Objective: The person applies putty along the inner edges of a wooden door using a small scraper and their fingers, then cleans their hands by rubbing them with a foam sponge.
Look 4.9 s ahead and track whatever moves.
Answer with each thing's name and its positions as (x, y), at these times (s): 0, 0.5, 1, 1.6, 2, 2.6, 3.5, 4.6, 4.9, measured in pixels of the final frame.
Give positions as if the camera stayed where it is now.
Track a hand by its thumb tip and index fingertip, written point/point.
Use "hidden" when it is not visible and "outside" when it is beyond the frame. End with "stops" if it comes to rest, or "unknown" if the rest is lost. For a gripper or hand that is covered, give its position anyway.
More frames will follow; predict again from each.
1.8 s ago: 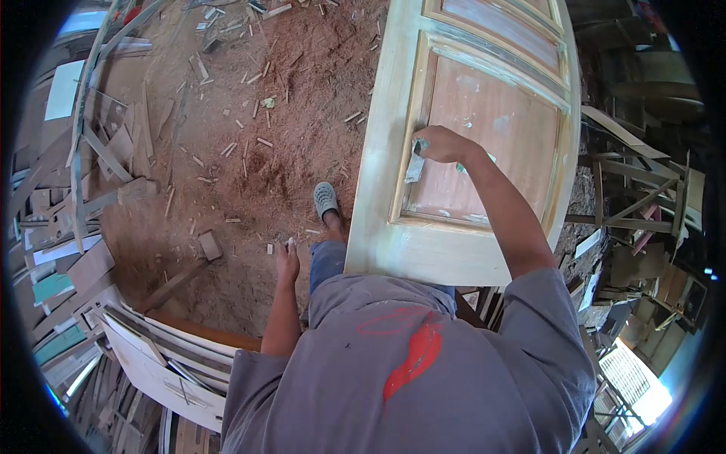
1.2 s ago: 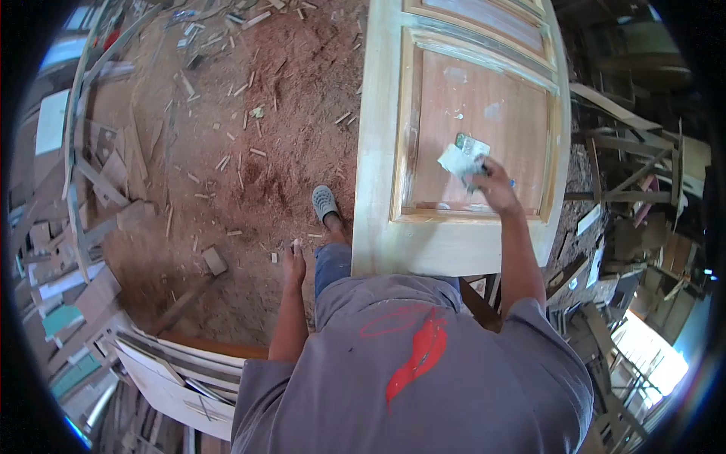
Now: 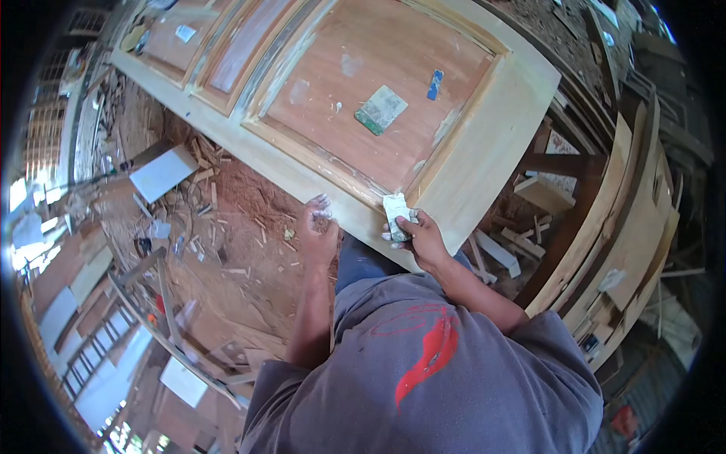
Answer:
small metal putty scraper: (397, 215) (392, 216) (392, 211) (384, 208) (369, 197) (382, 205) (372, 198) (363, 205) (379, 258)
left hand: (331, 218)/(323, 204) (322, 134)/(315, 115) (330, 141)/(322, 111) (305, 138)/(313, 108) (307, 142)/(317, 114) (307, 143)/(317, 116) (306, 145)/(318, 117) (307, 147)/(321, 127) (348, 174)/(384, 146)
right hand: (398, 219)/(397, 213) (389, 220)/(395, 219) (387, 214)/(400, 217) (378, 209)/(393, 216) (361, 198)/(375, 203) (375, 207)/(392, 212) (365, 201)/(378, 204) (355, 210)/(367, 214) (372, 259)/(382, 261)

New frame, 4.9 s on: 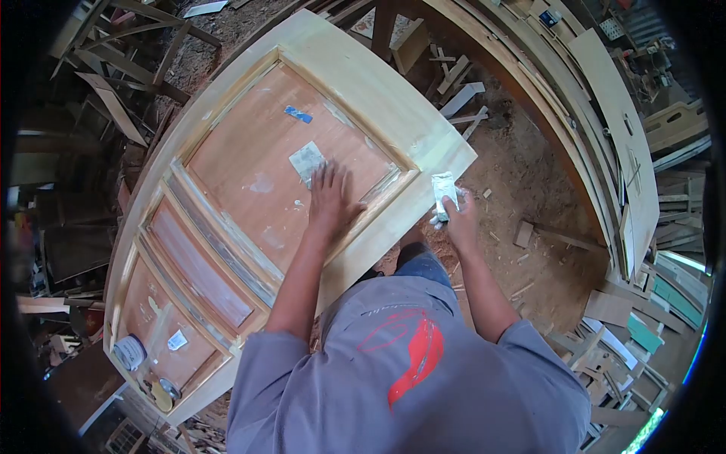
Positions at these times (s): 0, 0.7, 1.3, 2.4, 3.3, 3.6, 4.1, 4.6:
small metal putty scraper: (445, 192) (451, 178) (385, 156) (211, 126) (205, 126) (208, 138) (214, 131) (201, 131)
left hand: (362, 205)/(344, 166) (357, 158)/(312, 136) (266, 255)/(244, 242) (208, 208)/(190, 210) stops
right hand: (444, 198)/(448, 190) (453, 182)/(454, 176) (389, 165)/(390, 166) (221, 126)/(207, 121) (211, 120)/(205, 124) (214, 132)/(208, 137) (218, 127)/(213, 129) (210, 122)/(198, 130)

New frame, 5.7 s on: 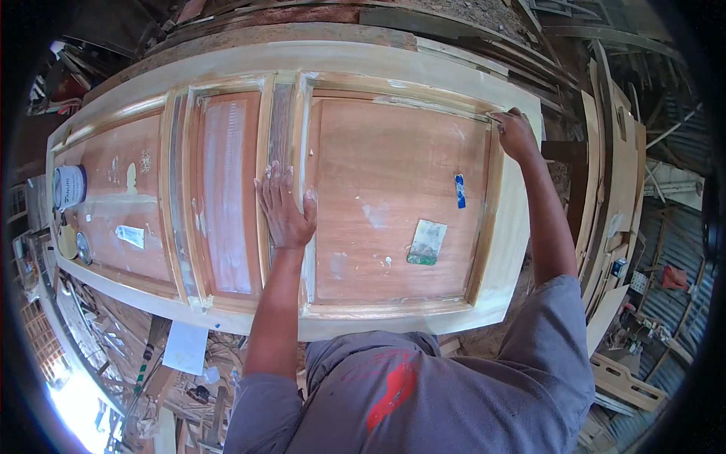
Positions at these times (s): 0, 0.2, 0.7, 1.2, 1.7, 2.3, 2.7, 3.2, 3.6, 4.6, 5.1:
small metal putty scraper: (492, 119) (488, 121) (458, 125) (460, 119) (445, 121) (441, 115) (442, 114) (438, 113) (427, 113) (421, 111) (412, 114)
right hand: (503, 130)/(492, 115) (497, 130)/(487, 113) (471, 133)/(457, 119) (471, 128)/(460, 111) (458, 130)/(445, 116) (451, 125)/(442, 108) (453, 127)/(442, 119) (446, 124)/(438, 107) (437, 125)/(429, 111) (429, 123)/(423, 107) (423, 125)/(412, 112)

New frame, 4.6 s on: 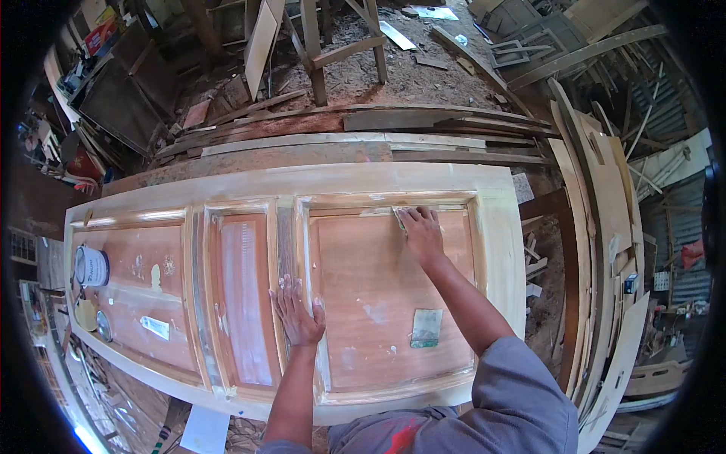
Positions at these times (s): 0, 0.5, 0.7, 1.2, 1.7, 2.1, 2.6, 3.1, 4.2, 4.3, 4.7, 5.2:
small metal putty scraper: (399, 218) (392, 222) (410, 218) (439, 221) (448, 217) (459, 213) (459, 215) (465, 220) (449, 364) stops
left hand: (314, 301)/(297, 281) (315, 302)/(298, 282) (314, 300)/(297, 282) (315, 301)/(298, 281) (315, 300)/(299, 280) (315, 300)/(299, 281) (315, 300)/(299, 280) (315, 300)/(297, 279) (322, 405)/(315, 391) (302, 425)/(295, 416) (223, 448)/(221, 446) (115, 382)/(113, 381)
right hand: (408, 226)/(401, 213) (403, 230)/(393, 220) (420, 228)/(408, 213) (447, 227)/(436, 214) (459, 227)/(449, 211) (473, 223)/(460, 212) (469, 226)/(460, 212) (472, 226)/(465, 215) (434, 407)/(439, 395) (413, 425)/(418, 411) outside/(325, 450) (248, 444)/(244, 431)

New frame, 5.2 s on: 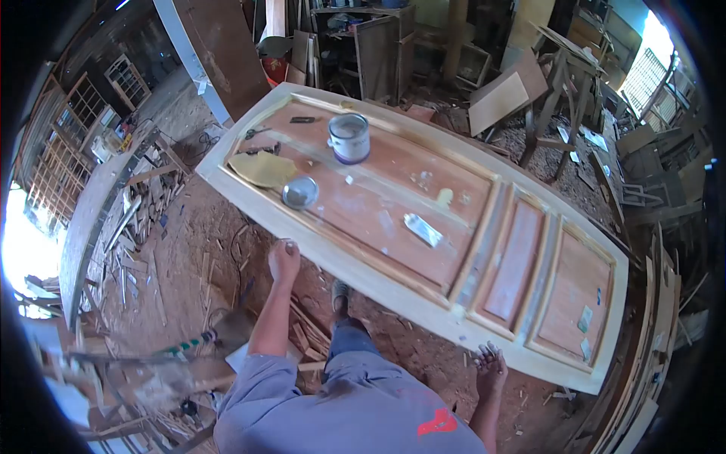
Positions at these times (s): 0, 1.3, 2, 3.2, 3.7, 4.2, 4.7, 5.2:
yellow foam sponge: (262, 169) (373, 220) (382, 273) (386, 282) (422, 272) (417, 277) (459, 265) (455, 268)
left hand: (295, 245)/(290, 242) (377, 205)/(382, 204) (414, 262)/(416, 265) (407, 251)/(426, 246) (453, 269)/(467, 265) (429, 265)/(451, 263) (469, 203)/(485, 243) (480, 229)/(482, 247)
right hand: (503, 351)/(490, 344) (343, 263)/(367, 236) (437, 344)/(448, 291) (468, 327)/(507, 265) (443, 324)/(455, 311) (453, 348)/(466, 333) (453, 323)/(471, 308) (439, 310)/(447, 277)

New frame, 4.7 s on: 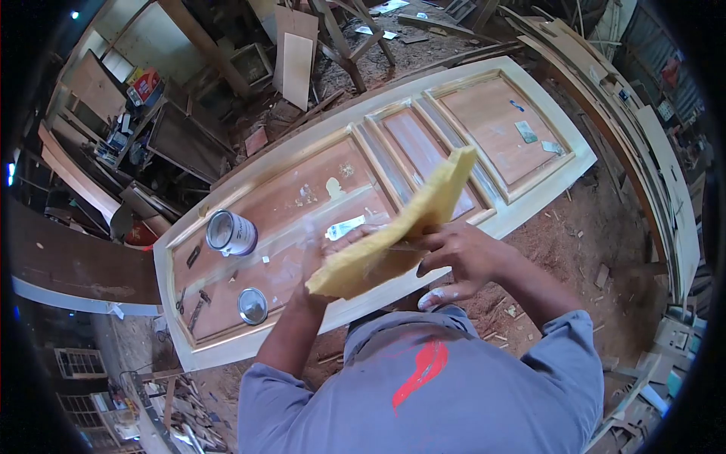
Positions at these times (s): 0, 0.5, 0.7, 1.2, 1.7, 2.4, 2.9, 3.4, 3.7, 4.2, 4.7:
yellow foam sponge: (394, 233) (395, 237) (373, 220) (380, 234) (376, 233) (321, 249) (262, 274) (245, 253) (226, 252) (234, 263) (276, 248)
left hand: (338, 222)/(385, 225) (372, 213)/(389, 219) (334, 215)/(350, 198) (364, 223)/(376, 219) (369, 234)/(361, 227) (312, 252)/(317, 249) (248, 274)/(261, 260) (219, 258)/(241, 257) (226, 260)/(234, 258) (256, 262)/(220, 247) (290, 260)/(251, 241)
right hand: (431, 302)/(432, 275) (413, 301)/(390, 277) (427, 291)/(389, 268) (393, 273)/(373, 241) (377, 276)/(365, 226) (326, 288)/(308, 252) (276, 280)/(257, 249) (246, 291)/(228, 272) (232, 290)/(229, 271) (240, 271)/(240, 255) (299, 236)/(288, 241)

